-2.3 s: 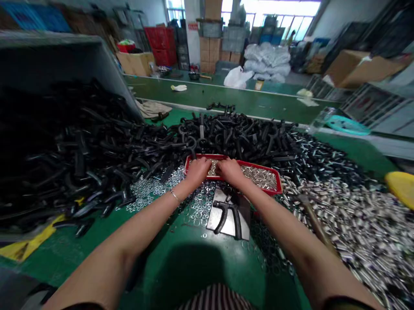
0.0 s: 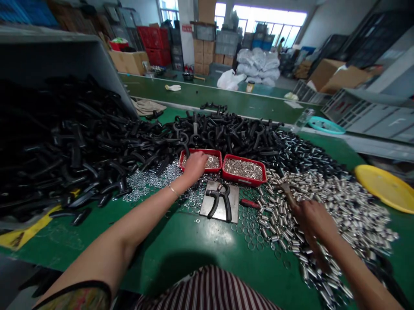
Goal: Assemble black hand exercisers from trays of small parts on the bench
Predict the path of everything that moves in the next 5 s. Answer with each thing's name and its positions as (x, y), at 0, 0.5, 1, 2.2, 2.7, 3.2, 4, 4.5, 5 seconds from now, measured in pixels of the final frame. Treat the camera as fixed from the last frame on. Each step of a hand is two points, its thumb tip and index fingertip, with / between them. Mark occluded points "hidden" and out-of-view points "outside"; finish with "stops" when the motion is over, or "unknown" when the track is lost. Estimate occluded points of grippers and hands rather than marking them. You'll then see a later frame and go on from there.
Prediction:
wooden-handled hammer: (304, 222) (303, 211) (254, 202) (263, 221) (259, 197) (248, 194) (292, 210) (317, 219) (325, 222)
black hand exerciser: (220, 201) (220, 201) (220, 201) (223, 202) (224, 202) (223, 203) (145, 225) stops
left hand: (206, 162)/(207, 162) (197, 158)/(200, 159) (207, 164)/(208, 162) (222, 183)/(222, 184) (221, 190)/(219, 185) (215, 198)/(214, 195) (139, 214)/(143, 209) (142, 189)/(145, 191) (150, 186)/(147, 187)
right hand: (296, 207)/(301, 212) (292, 202)/(294, 204) (242, 200)/(244, 203) (251, 205)/(250, 213) (249, 192)/(249, 197) (237, 192)/(241, 196) unknown

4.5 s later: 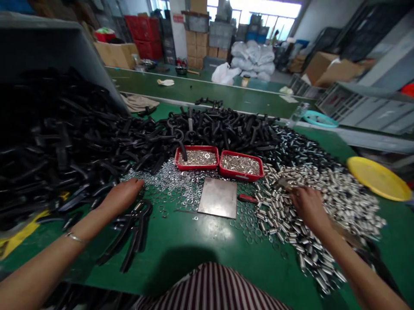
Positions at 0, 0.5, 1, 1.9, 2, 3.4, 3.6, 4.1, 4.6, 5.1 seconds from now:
black exerciser handle with barrel: hidden hidden hidden (233, 204) (233, 204) (216, 192) (222, 196) (218, 215) (213, 202) (228, 198)
small silver metal sleeve: hidden hidden (272, 183) (238, 195) (238, 195) (229, 193) (237, 193) (232, 193) (214, 182) (225, 187)
left hand: (138, 188)/(142, 190) (146, 184)/(144, 186) (230, 192)/(231, 190) (236, 193)/(235, 192) (235, 193)/(234, 192) (218, 193)/(219, 182) (227, 197)/(225, 186) (234, 194)/(230, 196) (222, 183)/(221, 188) (232, 188)/(232, 189)
right hand: (292, 196)/(292, 194) (257, 197)/(258, 200) (270, 182)/(270, 184) (243, 194)/(242, 194) (242, 195)/(241, 192) (234, 192)/(236, 188) (236, 194)/(238, 191) (245, 191)/(242, 192) (234, 226)/(234, 230) (238, 194)/(234, 197)

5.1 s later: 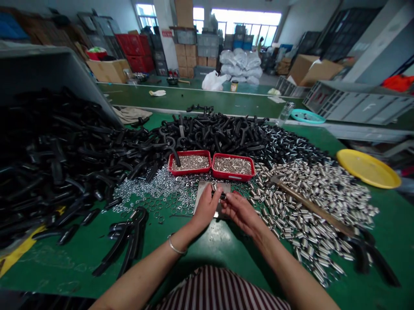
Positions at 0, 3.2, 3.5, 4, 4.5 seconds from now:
right hand: (227, 194)/(224, 197) (225, 194)/(227, 203) (224, 195)/(223, 205) (227, 194)/(220, 214) (223, 201)/(223, 211)

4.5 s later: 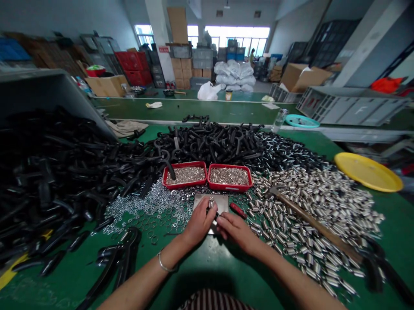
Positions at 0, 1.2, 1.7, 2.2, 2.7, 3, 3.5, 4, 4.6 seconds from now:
wooden-handled hammer: (310, 222) (311, 215) (269, 224) (250, 227) (250, 225) (247, 225) hidden hidden hidden
black exerciser handle with barrel: (213, 217) (206, 211) (206, 211) (208, 211) (209, 215) (209, 212) (202, 211) (212, 211) (222, 233)
black hooked exerciser handle: (170, 167) (170, 167) (170, 167) (170, 167) (170, 167) (170, 167) (170, 167) (163, 164) (203, 229)
left hand: (214, 204)/(216, 206) (222, 171)/(224, 171) (201, 191)/(206, 190) (211, 199)/(208, 201) (218, 212)/(214, 204) (213, 225)/(211, 192) (191, 185)/(187, 172) (169, 160)/(165, 155) (211, 205)/(214, 210)
right hand: (218, 218)/(219, 229) (288, 200)/(293, 204) (256, 210)/(256, 215) (238, 211)/(237, 216) (238, 214)/(238, 218) (233, 217)/(232, 213) (226, 212)/(220, 206) (223, 205)/(222, 200) (220, 207)/(225, 216)

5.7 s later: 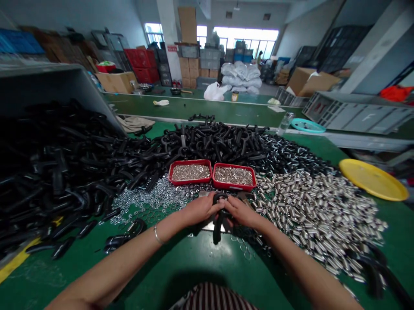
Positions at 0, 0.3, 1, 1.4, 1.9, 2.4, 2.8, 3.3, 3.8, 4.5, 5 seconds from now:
wooden-handled hammer: (264, 233) (264, 233) (264, 233) (264, 233) (263, 230) (263, 227) (262, 225) (264, 221) (252, 222) (267, 225) (293, 224)
black exerciser handle with barrel: (219, 223) (220, 214) (220, 214) (220, 214) (220, 215) (220, 215) (220, 215) (223, 215) (222, 215) (223, 212) (225, 217)
left hand: (223, 205)/(218, 201) (217, 184)/(215, 186) (223, 170)/(224, 171) (214, 198)/(214, 200) (216, 196)/(217, 199) (217, 196)/(217, 199) (223, 201)/(221, 202) (219, 213)/(223, 208) (218, 215)/(213, 190) (221, 210)/(216, 189) (216, 211)/(214, 201)
right hand: (220, 201)/(220, 207) (232, 177)/(232, 178) (233, 170)/(230, 171) (236, 195)/(233, 195) (228, 190)/(228, 193) (226, 191)/(227, 194) (241, 207)/(248, 207) (247, 210)/(248, 207) (237, 217)/(236, 216) (250, 210)/(249, 209) (235, 210)/(241, 213)

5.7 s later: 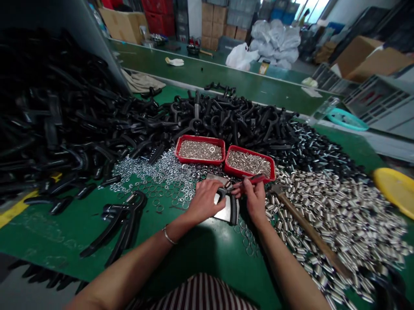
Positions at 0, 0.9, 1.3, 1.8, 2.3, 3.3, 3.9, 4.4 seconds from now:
red-handled pick tool: (252, 181) (245, 181) (253, 179) (246, 184) (259, 174) (253, 187) (271, 192) (256, 212)
left hand: (224, 198)/(224, 188) (225, 202)/(226, 188) (225, 202)/(225, 188) (225, 202)/(225, 187) (226, 202)/(227, 189) (226, 202)/(225, 189) (226, 202)/(226, 190) (211, 169)/(214, 166)
right hand: (246, 180)/(246, 181) (236, 183)/(239, 182) (247, 179)/(247, 177) (238, 185)/(242, 183) (258, 173)/(250, 176) (242, 189)/(242, 188) (254, 192)/(253, 181) (249, 179)/(245, 175)

